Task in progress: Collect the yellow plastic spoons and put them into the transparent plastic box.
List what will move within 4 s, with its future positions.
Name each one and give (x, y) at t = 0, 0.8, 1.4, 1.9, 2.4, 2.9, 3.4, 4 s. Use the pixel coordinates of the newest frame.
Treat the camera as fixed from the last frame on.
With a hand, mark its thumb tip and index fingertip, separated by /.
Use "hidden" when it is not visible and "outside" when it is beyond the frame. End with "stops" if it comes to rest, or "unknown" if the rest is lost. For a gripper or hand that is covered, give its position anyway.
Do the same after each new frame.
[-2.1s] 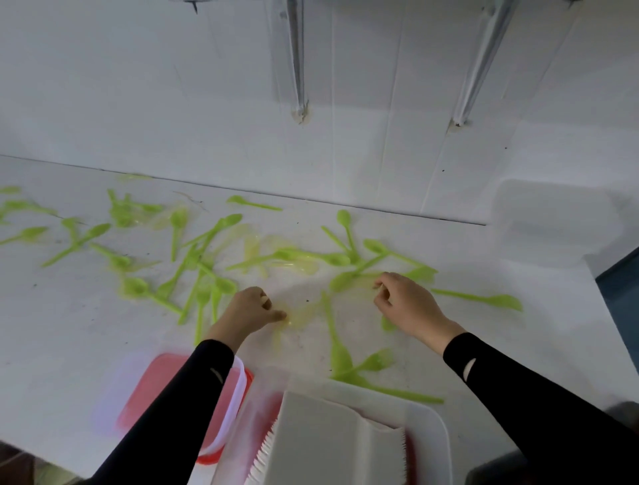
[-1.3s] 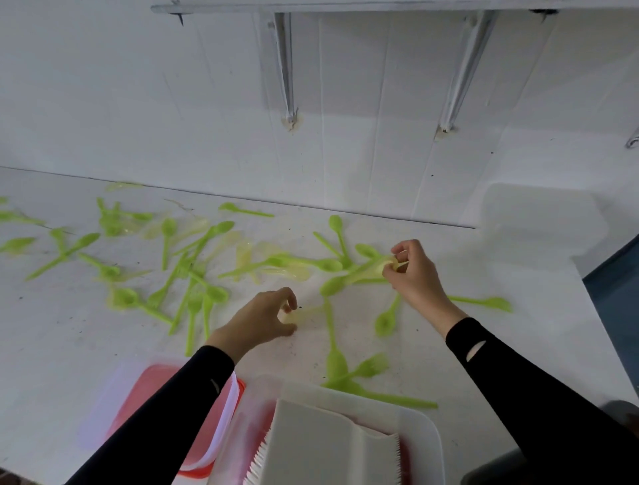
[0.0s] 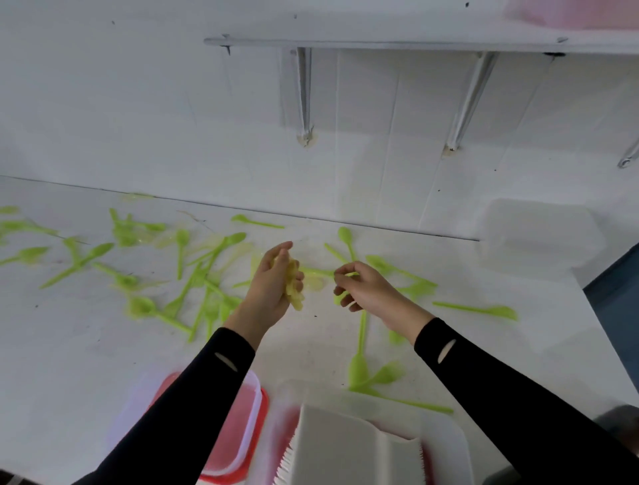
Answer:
bunch of yellow plastic spoons: (295, 285) (255, 265) (221, 251) (219, 258) (221, 252) (186, 285) (141, 314) (77, 291)
yellow plastic spoon: hidden (288, 267) (288, 267) (283, 267) (237, 245) hidden hidden hidden
left hand: (287, 250)/(294, 245) (265, 261)/(254, 250) (227, 231)/(231, 224) (235, 236)/(236, 236) (238, 226)/(242, 230) (187, 244)/(193, 245) (140, 285)/(142, 283) (106, 264)/(99, 266)
right hand: (336, 275)/(335, 276) (315, 314)/(310, 295) (303, 234)/(296, 238) (292, 271)/(287, 259) (239, 233)/(249, 238) (233, 257)/(217, 257) (189, 280)/(183, 281) (224, 250)/(240, 244)

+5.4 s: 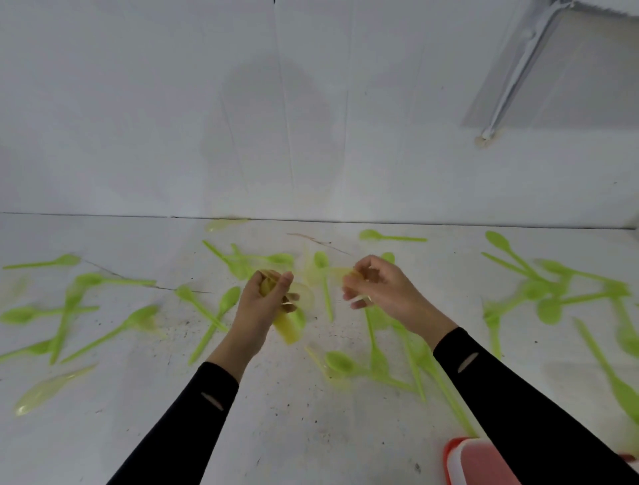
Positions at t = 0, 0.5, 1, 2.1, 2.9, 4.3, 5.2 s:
bunch of yellow plastic spoons: (285, 314) (263, 331) (277, 344) (222, 273) hidden (487, 434) (398, 421)
yellow plastic spoon: (339, 277) (304, 296) hidden hidden hidden hidden hidden
left hand: (291, 273)/(284, 278) (256, 286)/(281, 290) (295, 312)/(300, 287) (239, 271)/(232, 270) (276, 271)/(277, 255) (479, 366)/(465, 361) (391, 363)/(384, 351)
right hand: (345, 279)/(353, 278) (320, 300)/(329, 296) (291, 307)/(305, 294) (303, 347)/(302, 347) (311, 261)/(312, 262) (479, 387)/(481, 379) (424, 331)/(422, 333)

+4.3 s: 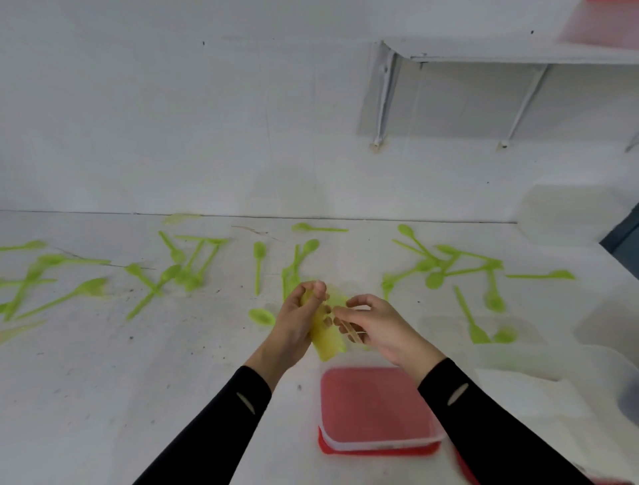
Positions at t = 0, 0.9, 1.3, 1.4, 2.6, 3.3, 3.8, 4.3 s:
bunch of yellow plastic spoons: (324, 330) (266, 329) (316, 321) (332, 324) (341, 406) (332, 408) hidden hidden
left hand: (327, 286)/(326, 290) (270, 292)/(269, 286) (320, 284)/(321, 271) (339, 285)/(338, 271) (329, 364)/(331, 357) (191, 308)/(202, 307) (91, 283)/(92, 276) (81, 290)/(96, 284)
right hand: (333, 307)/(341, 306) (323, 290)/(324, 294) (317, 278)/(321, 285) (330, 286)/(336, 287) (324, 399)/(345, 405) (211, 299)/(226, 308) (167, 254)/(166, 257) (166, 225)/(159, 216)

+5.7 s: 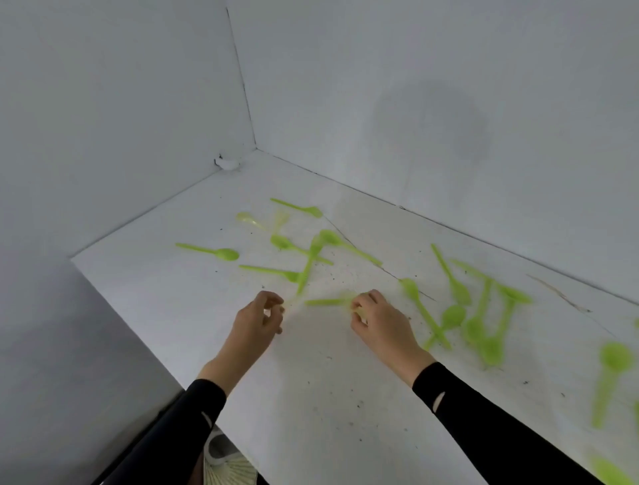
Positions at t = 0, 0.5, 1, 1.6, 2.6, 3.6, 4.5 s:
small bunch of yellow plastic spoons: (285, 308) (225, 252) (202, 229) (244, 215) (560, 462) outside outside
left hand: (278, 311)/(280, 305) (207, 221)/(235, 244) (199, 206)/(206, 201) (241, 219)/(243, 211) outside/(618, 414) outside outside
right hand: (356, 312)/(355, 303) (227, 263)/(225, 248) (231, 216)/(231, 216) (276, 212)/(279, 213) (563, 458)/(562, 441) outside outside

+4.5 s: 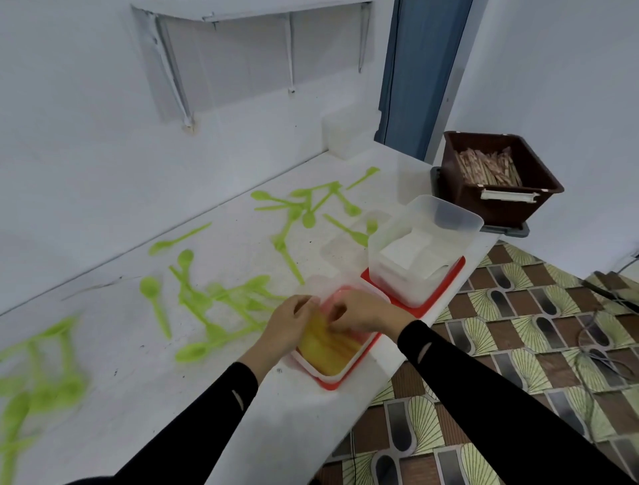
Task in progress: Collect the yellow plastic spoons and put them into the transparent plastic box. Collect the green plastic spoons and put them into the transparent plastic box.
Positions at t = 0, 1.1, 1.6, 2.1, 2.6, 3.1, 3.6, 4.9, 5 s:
red plastic lid: outside outside outside outside outside (213, 451) (290, 294) stops
transparent plastic box: outside outside outside outside (197, 31) (209, 359) (260, 437) (354, 202) (354, 202)
left hand: (318, 295)/(315, 295) (338, 132)/(351, 141) outside outside outside outside (142, 480)/(146, 467) (316, 216)/(305, 215) (315, 217)/(303, 214)
right hand: (333, 329)/(336, 331) (359, 160)/(353, 163) outside outside (217, 89)/outside (251, 372)/(228, 301) (307, 423)/(241, 368) (347, 203)/(340, 206) (346, 201)/(340, 203)

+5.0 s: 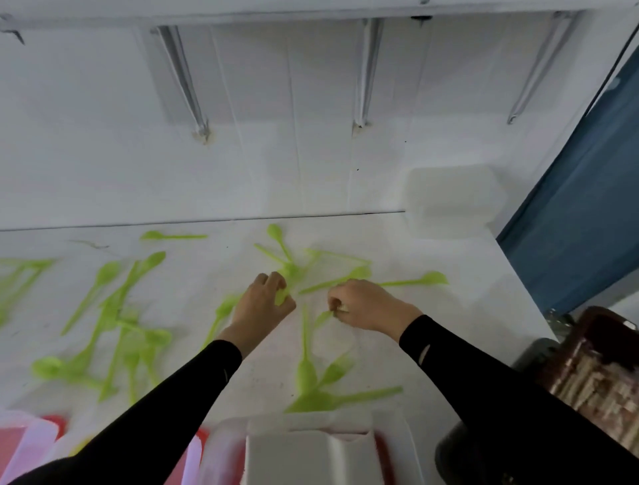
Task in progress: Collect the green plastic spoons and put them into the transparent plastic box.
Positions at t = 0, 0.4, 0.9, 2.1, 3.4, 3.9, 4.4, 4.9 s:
bunch of green plastic spoons: (284, 294) (237, 277) (230, 269) hidden (323, 284) (326, 292) (329, 289) (323, 290)
bunch of green plastic spoons: (324, 318) (291, 351) (309, 324) (328, 252) (346, 260) (354, 272) (347, 267) (357, 272)
left hand: (288, 300)/(279, 287) (241, 267)/(239, 272) (218, 243)/(227, 243) (263, 222)/(269, 219) (300, 238)/(309, 234) (309, 227)/(325, 244) (317, 252)/(324, 243) (323, 243)/(326, 245)
right hand: (335, 307)/(330, 303) (313, 345)/(292, 337) (315, 340)/(320, 331) (337, 256)/(343, 254) (330, 264)/(334, 256) (340, 255)/(337, 263) (336, 254)/(332, 273) (337, 260)/(341, 276)

